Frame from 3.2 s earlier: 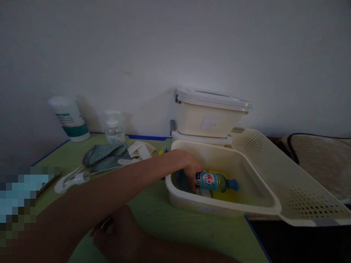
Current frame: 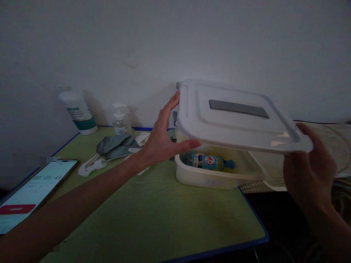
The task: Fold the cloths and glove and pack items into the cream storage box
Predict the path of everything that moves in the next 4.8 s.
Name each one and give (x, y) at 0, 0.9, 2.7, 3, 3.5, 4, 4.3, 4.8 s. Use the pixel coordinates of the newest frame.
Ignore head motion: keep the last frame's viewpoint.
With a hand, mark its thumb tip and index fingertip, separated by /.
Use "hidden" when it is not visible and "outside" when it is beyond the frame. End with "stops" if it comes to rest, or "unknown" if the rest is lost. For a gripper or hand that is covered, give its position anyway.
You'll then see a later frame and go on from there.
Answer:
white box lid with grey handle: (237, 113) (216, 150) (216, 156) stops
cream storage box: (218, 169) (218, 169) (212, 189) stops
left hand: (199, 145)/(186, 96) (187, 170)/(178, 137) (178, 152)/(164, 136) (178, 153)/(163, 131) (177, 152)/(166, 131) (177, 152)/(167, 129) (178, 152)/(167, 127) (177, 152)/(168, 126)
right hand: (285, 146)/(294, 123) (252, 174)/(257, 157) (253, 163)/(256, 155) (251, 161)/(256, 154) (250, 162)/(255, 155) (251, 163)/(252, 155) (251, 163)/(249, 155) (251, 162)/(248, 154)

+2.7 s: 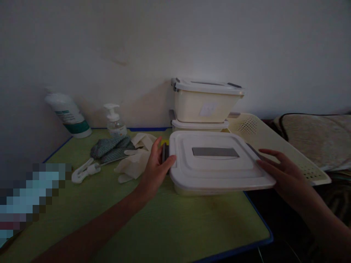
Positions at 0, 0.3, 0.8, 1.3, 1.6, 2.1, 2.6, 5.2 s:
white box lid with grey handle: (216, 156) (216, 156) (215, 156) (215, 156) (215, 155) (214, 155) (213, 153) (219, 166)
lidded cream box with paper label: (206, 103) (206, 103) (206, 103) (206, 103) (206, 103) (206, 103) hidden (233, 121)
left hand: (175, 153)/(161, 137) (175, 154)/(159, 131) (174, 153)/(162, 131) (174, 153)/(162, 129) (175, 153)/(163, 127) (174, 153)/(164, 125) (187, 154)/(172, 127) (195, 149)/(189, 126)
right hand: (255, 161)/(258, 152) (253, 159)/(258, 151) (252, 160)/(257, 152) (253, 161)/(254, 153) (253, 161)/(250, 152) (252, 160)/(249, 152) (251, 156)/(246, 149) unknown

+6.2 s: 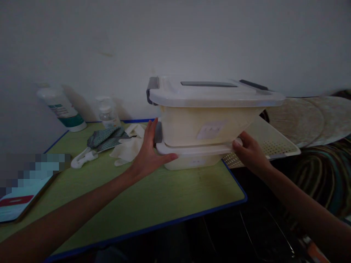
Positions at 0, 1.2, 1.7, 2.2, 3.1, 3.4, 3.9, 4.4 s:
white box lid with grey handle: (199, 149) (206, 142) (214, 130) (217, 59) (198, 77) (193, 77) stops
cream storage box: (196, 160) (203, 158) (209, 149) (214, 91) (196, 95) (192, 94) stops
lidded cream box with paper label: (210, 115) (221, 97) (230, 72) outside (210, 38) (203, 43) (204, 42) (201, 40)
left hand: (176, 157)/(158, 119) (177, 151)/(161, 115) (179, 136)/(162, 104) (182, 59)/(171, 42) (177, 75)/(169, 67) (176, 77)/(169, 67) (179, 77)/(169, 67) (175, 80)/(172, 55)
right hand: (227, 142)/(225, 129) (244, 141)/(242, 123) (266, 126)/(254, 112) unknown

